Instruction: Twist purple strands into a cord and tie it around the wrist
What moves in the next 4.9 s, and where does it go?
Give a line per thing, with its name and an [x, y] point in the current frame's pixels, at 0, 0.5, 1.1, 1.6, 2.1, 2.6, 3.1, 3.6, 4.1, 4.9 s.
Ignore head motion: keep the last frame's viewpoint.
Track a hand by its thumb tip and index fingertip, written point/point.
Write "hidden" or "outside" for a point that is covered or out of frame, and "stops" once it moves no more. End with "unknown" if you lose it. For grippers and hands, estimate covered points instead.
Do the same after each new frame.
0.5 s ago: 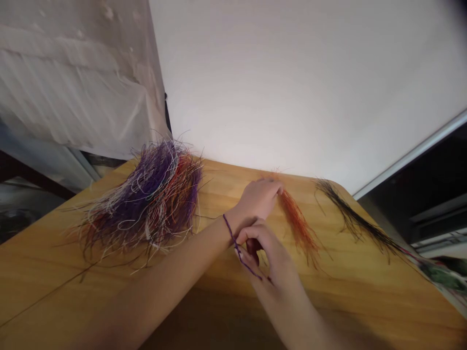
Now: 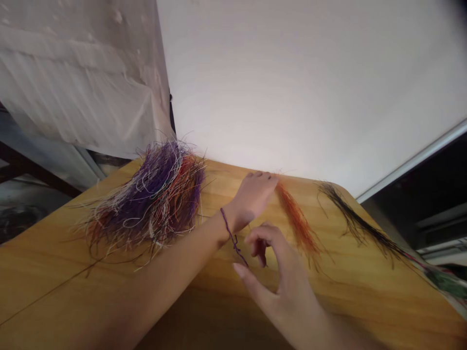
twisted purple cord: [233, 240] [229, 241] [230, 234] [232, 236] [231, 237] [235, 237] [231, 236] [223, 242] [222, 240] [219, 239]
left hand: [268, 189]/[274, 189] [299, 193]/[314, 185] [268, 178]/[281, 175] [276, 176]/[290, 176] [283, 181]/[294, 184] [275, 183]/[288, 188] [283, 187]/[290, 188] [262, 165]/[265, 169] [258, 164]/[261, 169] [256, 161]/[259, 167]
right hand: [238, 260]/[243, 251] [233, 255]/[233, 265] [232, 253]/[228, 256] [228, 253]/[227, 262] [226, 257]/[226, 267] [229, 260]/[226, 273] [231, 253]/[231, 258] [231, 264]/[224, 259] [229, 262]/[228, 268] [240, 256]/[231, 252]

